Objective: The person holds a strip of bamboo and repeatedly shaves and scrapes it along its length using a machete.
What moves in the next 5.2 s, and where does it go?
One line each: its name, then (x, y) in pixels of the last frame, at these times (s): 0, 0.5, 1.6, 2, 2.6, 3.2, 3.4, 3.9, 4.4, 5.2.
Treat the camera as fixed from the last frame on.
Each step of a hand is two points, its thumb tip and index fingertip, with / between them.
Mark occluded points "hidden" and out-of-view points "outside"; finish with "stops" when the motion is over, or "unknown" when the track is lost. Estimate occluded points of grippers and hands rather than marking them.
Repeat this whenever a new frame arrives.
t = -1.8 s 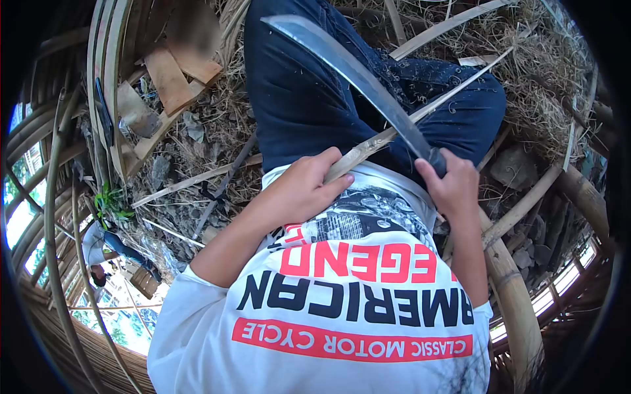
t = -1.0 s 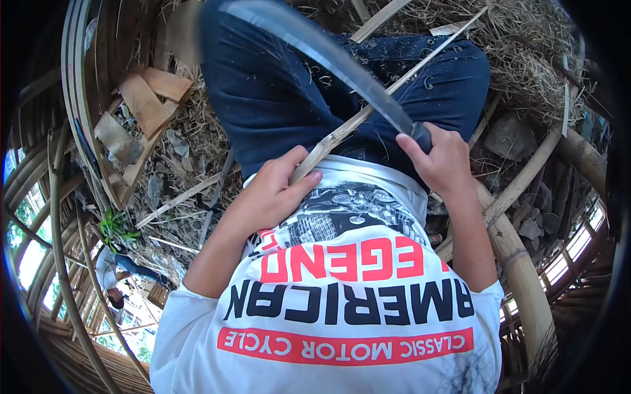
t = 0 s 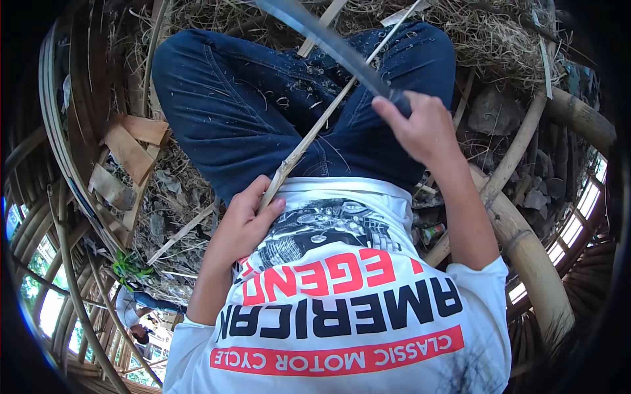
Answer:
machete with dark handle: (335, 47) (315, 57) (305, 73) (334, 40) (331, 27) (322, 53) (331, 34) (338, 27) (344, 18) (339, 32)
thin tapered bamboo strip: (333, 106) (328, 100) (327, 109) (328, 105) (333, 94) (338, 91) (341, 79) stops
left hand: (282, 202)/(277, 201) (278, 198)/(274, 198) (278, 201)/(269, 202) (280, 199)/(273, 201) (276, 199)/(271, 199) (266, 210)/(262, 205) stops
right hand: (370, 107)/(400, 122) (365, 110)/(399, 116) (363, 122)/(398, 123) (375, 93)/(406, 109) (378, 87)/(408, 103) (380, 99)/(414, 106) (378, 93)/(410, 103) (384, 80)/(413, 96) (388, 73)/(415, 90) (390, 80)/(418, 95)

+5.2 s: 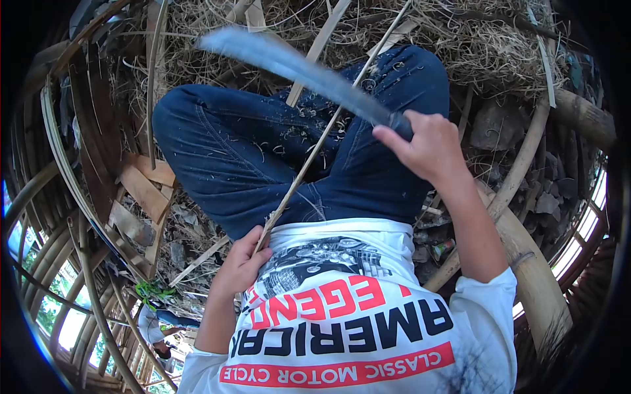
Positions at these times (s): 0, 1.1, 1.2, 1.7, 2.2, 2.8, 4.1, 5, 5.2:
machete with dark handle: (320, 81) (328, 75) (351, 42) (345, 43) (346, 43) (330, 75) (367, 40) (310, 103) (305, 106)
thin tapered bamboo strip: (329, 126) (331, 125) (331, 123) (326, 126) (324, 124) (326, 125) (327, 121) (325, 129) (317, 133)
left hand: (270, 252)/(266, 249) (272, 250)/(267, 245) (274, 250)/(267, 244) (273, 251)/(267, 246) (272, 248)/(266, 244) (272, 245)/(266, 243) (273, 247)/(266, 243) (270, 241)/(254, 238) (263, 239)/(244, 235)
right hand: (374, 129)/(408, 134) (384, 119)/(416, 124) (390, 101)/(421, 115) (392, 98)/(421, 112) (392, 98)/(423, 108) (388, 114)/(424, 119) (409, 87)/(437, 99) (363, 155)/(399, 146) (361, 168)/(383, 158)

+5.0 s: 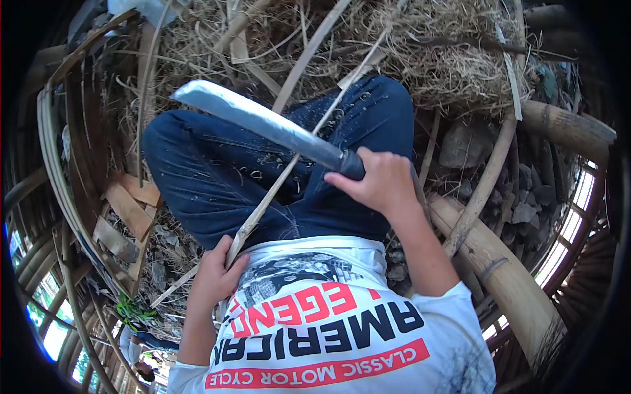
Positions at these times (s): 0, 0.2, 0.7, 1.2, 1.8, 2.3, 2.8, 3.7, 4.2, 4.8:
machete with dark handle: (284, 132) (279, 135) (323, 88) (215, 165) (352, 75) (359, 78) (346, 79) (353, 71) (343, 74) (350, 76)
thin tapered bamboo strip: (298, 156) (289, 159) (264, 148) (259, 151) (267, 143) (265, 140) (266, 138) (267, 136) (264, 134) (260, 141)
left hand: (248, 257)/(234, 255) (241, 255)/(224, 252) (201, 264)/(182, 258) (204, 268)/(180, 260) (201, 265)/(179, 257) (199, 263)/(178, 255) (202, 261)/(179, 251) stops
right hand: (330, 178)/(365, 170) (329, 190)/(350, 181) (314, 218)/(320, 199) (268, 253)/(277, 244) (364, 123)/(355, 129) (379, 120)/(355, 127) (371, 127)/(350, 135) (373, 119)/(351, 124) (368, 122)/(347, 131) (367, 123)/(345, 127)

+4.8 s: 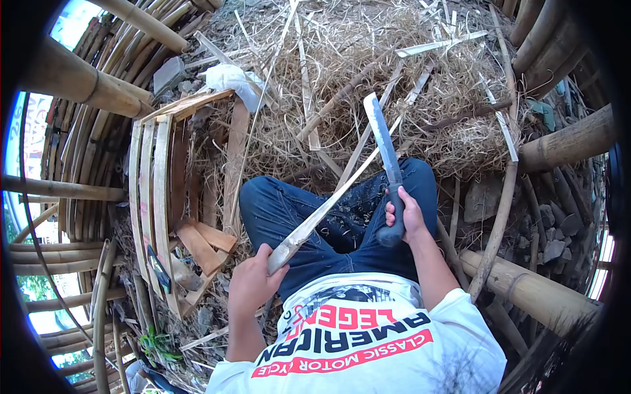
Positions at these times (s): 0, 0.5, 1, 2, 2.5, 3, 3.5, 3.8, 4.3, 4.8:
machete with dark handle: (387, 158) (382, 157) (375, 161) (370, 179) (371, 188) (368, 194) (365, 199) (364, 201) (360, 206) (356, 207)
thin tapered bamboo strip: (338, 193) (336, 194) (334, 196) (332, 194) (324, 204) (319, 211) (317, 213) (316, 215) (311, 218) (305, 219)
right hand: (400, 187)/(387, 192) (398, 190)/(385, 195) (393, 194)/(381, 199) (391, 210)/(377, 218) (395, 218)/(380, 226) (396, 222)/(381, 229) (394, 225)/(379, 235) (395, 228)/(380, 238) (393, 234)/(378, 243) (388, 237)/(374, 245)

